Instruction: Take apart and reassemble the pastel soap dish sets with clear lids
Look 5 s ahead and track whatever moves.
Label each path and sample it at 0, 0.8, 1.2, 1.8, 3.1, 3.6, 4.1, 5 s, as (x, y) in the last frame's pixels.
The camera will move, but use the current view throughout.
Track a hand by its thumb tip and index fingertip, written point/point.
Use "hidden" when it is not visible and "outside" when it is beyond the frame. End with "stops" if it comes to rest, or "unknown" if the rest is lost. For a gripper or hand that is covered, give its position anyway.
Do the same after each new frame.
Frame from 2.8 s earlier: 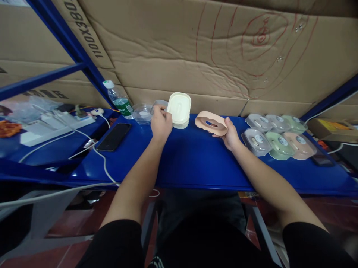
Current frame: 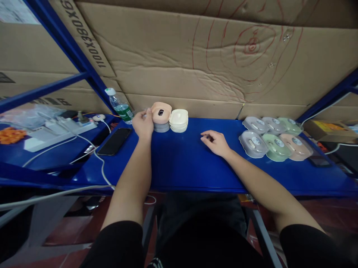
clear soap dish lid: (253, 142) (253, 142) (248, 137) (200, 137) hidden (141, 118) stops
grey soap dish base: (254, 147) (254, 147) (250, 142) (200, 142) (199, 140) (198, 140) (201, 137) (204, 131)
left hand: (148, 110)/(149, 114) (150, 111)/(150, 114) (166, 114)/(166, 115) (187, 126)/(185, 126) unknown
right hand: (201, 138)/(200, 136) (215, 134)/(220, 125) (212, 138)/(215, 126) (202, 150)/(200, 131) (202, 154)/(202, 129) (201, 151)/(202, 126) (202, 144)/(205, 125) (211, 129)/(214, 126)

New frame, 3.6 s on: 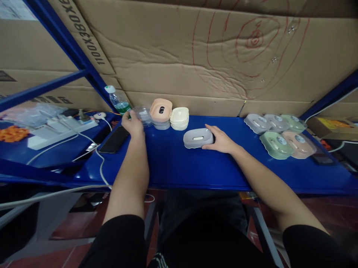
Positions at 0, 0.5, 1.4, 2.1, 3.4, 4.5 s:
grey soap dish base: (199, 138) (201, 135) (205, 129) (205, 126) (199, 126) (209, 126)
cream soap dish insert: (198, 138) (200, 135) hidden (206, 133) (182, 113) (181, 113)
left hand: (131, 111)/(131, 111) (195, 132)/(192, 125) (197, 133)/(200, 123) (191, 125)/(196, 122) (182, 121)/(181, 119) (203, 143)/(198, 130)
right hand: (202, 148)/(203, 124) (203, 142)/(206, 123) (211, 126)/(215, 124) (214, 122)/(215, 128) (206, 128)/(208, 133) (232, 113)/(223, 122)

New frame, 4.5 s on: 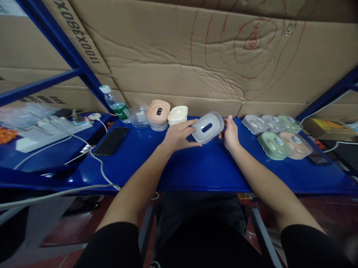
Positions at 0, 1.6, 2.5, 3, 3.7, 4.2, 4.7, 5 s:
grey soap dish base: (208, 127) (160, 104) (160, 109) stops
clear soap dish lid: (255, 122) (219, 124) (210, 128) (120, 92) (137, 114) stops
grey soap dish base: (255, 126) (218, 129) (200, 144) (200, 144) (199, 141) (201, 138) stops
cream soap dish insert: hidden hidden hidden (200, 142) (199, 142) (201, 138) (202, 137) (207, 145)
left hand: (201, 144)/(196, 131) (181, 120)/(172, 109) (190, 131)/(197, 122) (108, 113)/(109, 104) (123, 104)/(129, 114) (175, 120)/(169, 113) (200, 144)/(196, 123) (201, 147)/(197, 124)
right hand: (231, 114)/(221, 123) (214, 136)/(220, 121) (228, 116)/(216, 114) (205, 136)/(204, 126) (200, 156)/(196, 135) (202, 149)/(198, 129) (202, 146)/(201, 126) (202, 143)/(203, 126)

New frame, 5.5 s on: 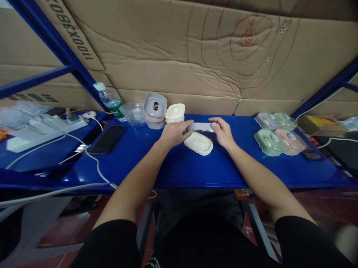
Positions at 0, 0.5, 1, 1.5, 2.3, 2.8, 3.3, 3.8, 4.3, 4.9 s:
grey soap dish base: (201, 127) (197, 117) (204, 114) (151, 93) (156, 101) stops
cream soap dish insert: (199, 143) (199, 143) (199, 143) (196, 144) (200, 143) (199, 141) (199, 138) (202, 119) (182, 110) (176, 111)
left hand: (192, 131)/(192, 121) (184, 124)/(184, 114) (196, 131)/(193, 121) (152, 109)/(146, 101) (164, 116)/(150, 101) (161, 113)/(146, 99) (162, 112)/(143, 97) (198, 136)/(201, 127) (184, 121)/(181, 114) (173, 120)/(173, 112)
right hand: (211, 123)/(208, 121) (202, 131)/(208, 111) (208, 121)/(208, 113) (196, 154)/(193, 135) (206, 160)/(199, 133) (204, 158)/(198, 136) (202, 152)/(199, 134) (201, 131)/(208, 125) (194, 139)/(201, 114) (215, 126)/(221, 115)

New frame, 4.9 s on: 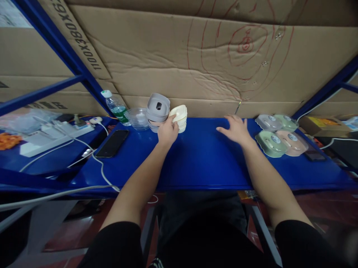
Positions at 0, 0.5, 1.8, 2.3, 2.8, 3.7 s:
clear soap dish lid: (272, 141) (272, 141) (201, 134) (202, 131) (132, 111) (138, 116)
green soap dish base: (271, 146) (271, 146) (201, 142) (201, 141) (201, 140) (200, 135)
left hand: (175, 123)/(175, 116) (179, 123)/(176, 116) (197, 141)/(196, 127) (186, 128)/(189, 118) (118, 110)/(118, 112) (198, 147)/(196, 128)

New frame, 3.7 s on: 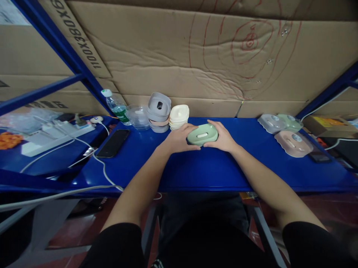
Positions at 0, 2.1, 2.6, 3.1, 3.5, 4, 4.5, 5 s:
green soap dish base: (202, 135) (145, 115) (157, 110) (168, 107) (156, 96) (161, 100) stops
cream soap dish insert: (202, 136) (188, 86) (178, 108) (180, 108) stops
left hand: (199, 148)/(198, 128) (155, 125)/(162, 108) unknown
right hand: (203, 148)/(206, 120) (195, 103)/(196, 106) (174, 118)/(173, 118) (178, 130)/(175, 127) (160, 109)/(161, 109) (161, 111)/(160, 111) (223, 120)/(224, 114) (255, 126)/(261, 122)

